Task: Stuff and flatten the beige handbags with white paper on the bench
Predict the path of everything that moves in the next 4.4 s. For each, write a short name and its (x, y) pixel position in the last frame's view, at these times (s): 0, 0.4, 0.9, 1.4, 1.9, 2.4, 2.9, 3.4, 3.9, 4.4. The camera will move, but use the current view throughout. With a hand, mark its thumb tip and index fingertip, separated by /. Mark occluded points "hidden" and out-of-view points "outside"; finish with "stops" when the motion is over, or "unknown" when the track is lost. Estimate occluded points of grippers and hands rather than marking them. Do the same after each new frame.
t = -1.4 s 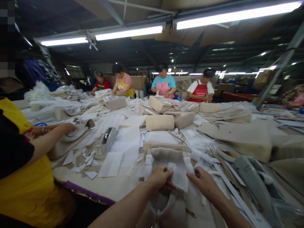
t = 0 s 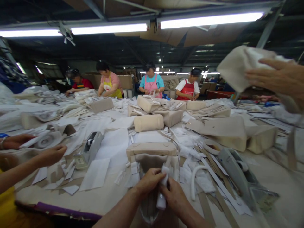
beige and white paper strip: hidden hidden hidden hidden (221, 169) (221, 169) (221, 169) (221, 169) (221, 169) (221, 178)
right hand: (162, 185)/(160, 182) (163, 186)/(163, 187) (163, 184)/(163, 188) (210, 185)/(206, 183) (220, 193)/(219, 192) (225, 190)/(223, 192) (218, 189)/(220, 195) (224, 185)/(221, 184) (242, 223)/(224, 211) (240, 218)/(226, 215)

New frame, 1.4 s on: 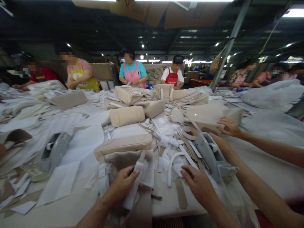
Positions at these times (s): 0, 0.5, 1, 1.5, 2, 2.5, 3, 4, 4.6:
beige and white paper strip: hidden (189, 159) (189, 159) (189, 159) (189, 159) (189, 159) (188, 168) (180, 159) (156, 173)
left hand: (140, 171)/(142, 171) (139, 175)/(141, 174) (138, 176)/(140, 173) (138, 176)/(141, 173) (139, 175)/(140, 173) (138, 175)/(139, 172) (139, 176)/(141, 176) (138, 177)/(141, 176) (136, 177)/(140, 178)
right hand: (182, 173)/(180, 172) (193, 177)/(193, 176) (198, 173)/(197, 175) (191, 174)/(193, 178) (197, 170)/(195, 168) (210, 200)/(196, 193) (208, 196)/(198, 196) (179, 159)/(180, 159) (169, 171)/(168, 169)

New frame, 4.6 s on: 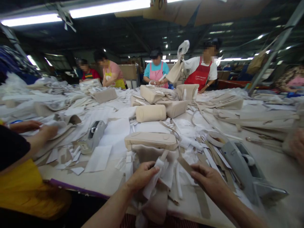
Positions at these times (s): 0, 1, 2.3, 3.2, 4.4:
beige and white paper strip: (187, 167) (164, 169) (157, 171) (146, 165) (152, 171)
left hand: (160, 168)/(163, 170) (161, 171)/(162, 169) (159, 175)/(161, 171) (161, 175)/(164, 168) (162, 170)/(163, 170)
right hand: (194, 171)/(191, 169) (169, 171)/(165, 170) (179, 176)/(170, 176) (161, 164)/(161, 165) (163, 169)/(161, 170)

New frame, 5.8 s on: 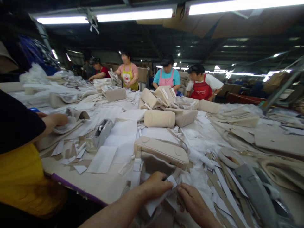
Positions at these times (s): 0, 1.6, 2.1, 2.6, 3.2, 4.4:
beige handbag with flap and wrapped straps: (160, 174) (154, 166) (155, 167) (155, 166) (156, 175) (159, 180)
left hand: (170, 186)/(172, 188) (172, 184)/(169, 181) (173, 184)/(170, 182) (173, 184)/(169, 180) (173, 185)/(171, 184) (172, 182)/(171, 186)
right hand: (178, 187)/(177, 199) outside unknown

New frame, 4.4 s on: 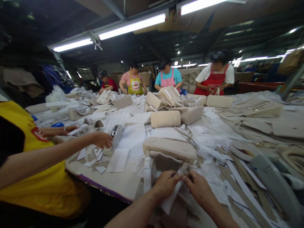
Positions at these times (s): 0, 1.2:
left hand: (181, 174)/(181, 180) (181, 168)/(179, 173)
right hand: (183, 175)/(185, 181) (185, 176)/(180, 166)

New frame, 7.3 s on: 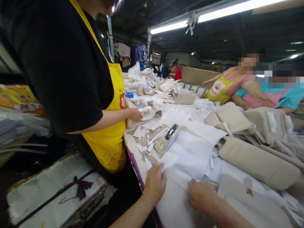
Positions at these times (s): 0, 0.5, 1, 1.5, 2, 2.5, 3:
beige handbag with flap and wrapped straps: (247, 204) (247, 204) (247, 204) outside outside stops
small white paper sheet: (166, 162) (160, 159) (169, 167) stops
large white paper sheet: (186, 170) (196, 169) (208, 168) outside outside outside outside
left hand: (163, 173)/(164, 165) (159, 167)/(160, 162) (173, 176)/(170, 164) outside outside outside outside

